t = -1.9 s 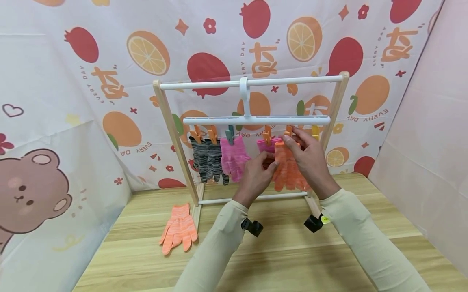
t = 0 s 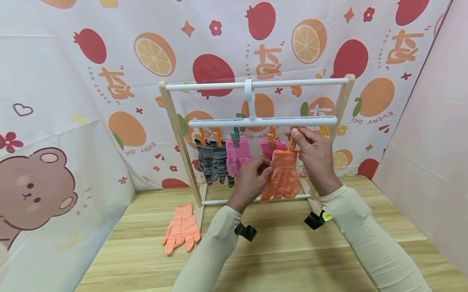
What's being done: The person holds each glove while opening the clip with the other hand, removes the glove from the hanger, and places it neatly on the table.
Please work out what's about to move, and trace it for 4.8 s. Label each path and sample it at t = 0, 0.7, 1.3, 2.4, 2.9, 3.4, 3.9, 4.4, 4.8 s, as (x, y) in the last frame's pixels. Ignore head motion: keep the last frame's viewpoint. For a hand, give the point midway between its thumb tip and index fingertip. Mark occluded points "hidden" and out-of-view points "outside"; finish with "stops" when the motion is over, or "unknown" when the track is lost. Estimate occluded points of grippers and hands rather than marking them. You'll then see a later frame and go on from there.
orange knit glove: (282, 175) (270, 178) (262, 179) (250, 180) (245, 180) (240, 180) (236, 180) (232, 181) (229, 182)
left hand: (261, 168) (248, 171) (242, 173) (229, 173) (223, 173) (219, 174) (214, 173) (211, 174) (208, 175)

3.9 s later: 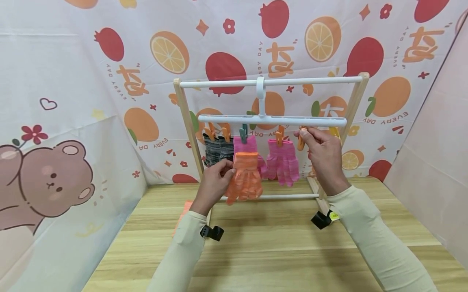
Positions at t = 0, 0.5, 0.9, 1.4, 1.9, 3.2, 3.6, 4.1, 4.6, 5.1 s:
orange knit glove: (246, 177) (242, 177) (239, 179) (236, 179) (233, 180) (224, 184) (221, 185) (217, 185) (214, 186) (209, 188)
left hand: (224, 169) (221, 170) (218, 171) (215, 172) (212, 174) (203, 177) (200, 178) (196, 178) (191, 179) (186, 181)

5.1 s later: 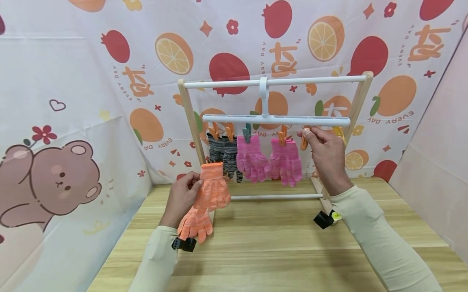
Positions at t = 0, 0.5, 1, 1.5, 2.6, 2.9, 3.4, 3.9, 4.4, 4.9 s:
orange knit glove: (213, 187) (209, 189) (205, 189) (198, 190) (192, 198) (190, 198) (187, 200) (184, 202) (181, 204) (178, 210)
left hand: (190, 181) (187, 181) (182, 181) (175, 183) (168, 189) (167, 189) (164, 191) (160, 193) (158, 195) (155, 200)

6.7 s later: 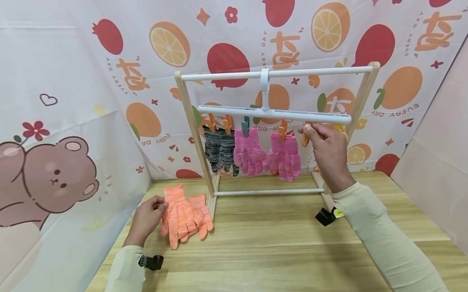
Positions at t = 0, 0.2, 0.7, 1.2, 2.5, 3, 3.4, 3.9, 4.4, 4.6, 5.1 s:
orange knit glove: (178, 215) (176, 216) (173, 219) (170, 220) stops
left hand: (153, 204) (151, 205) (148, 207) (146, 212) (146, 216) (140, 208) (162, 190) (219, 174) (249, 159) (253, 155) (261, 149)

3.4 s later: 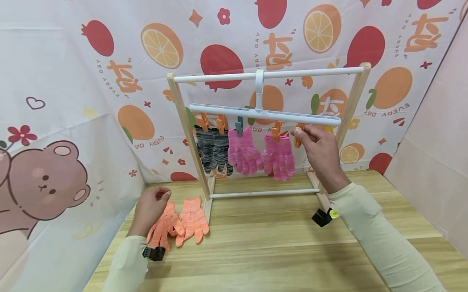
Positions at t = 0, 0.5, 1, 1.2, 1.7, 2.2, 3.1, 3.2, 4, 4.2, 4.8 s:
orange plastic clip: (298, 135) (299, 134) (302, 126) stops
left hand: (156, 193) (213, 176) (244, 161) (248, 156) (256, 150) stops
right hand: (283, 127) (283, 127) (284, 127) (284, 129) (283, 133) (282, 138) (275, 136) (273, 133) (266, 125) stops

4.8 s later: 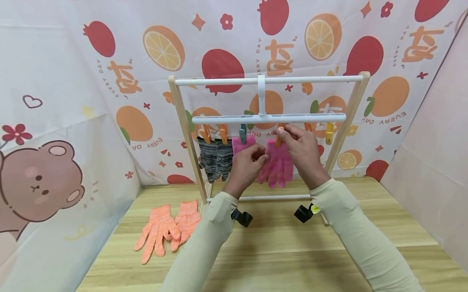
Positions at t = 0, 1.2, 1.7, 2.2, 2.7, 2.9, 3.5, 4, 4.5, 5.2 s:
pink knit glove: (277, 164) (264, 169) (257, 170) (250, 173) (247, 176) (245, 176) (239, 181) (233, 184) (230, 186) (226, 191)
left hand: (257, 155) (245, 160) (238, 162) (229, 165) (225, 167) (224, 168) (218, 172) (213, 175) (209, 177) (205, 182)

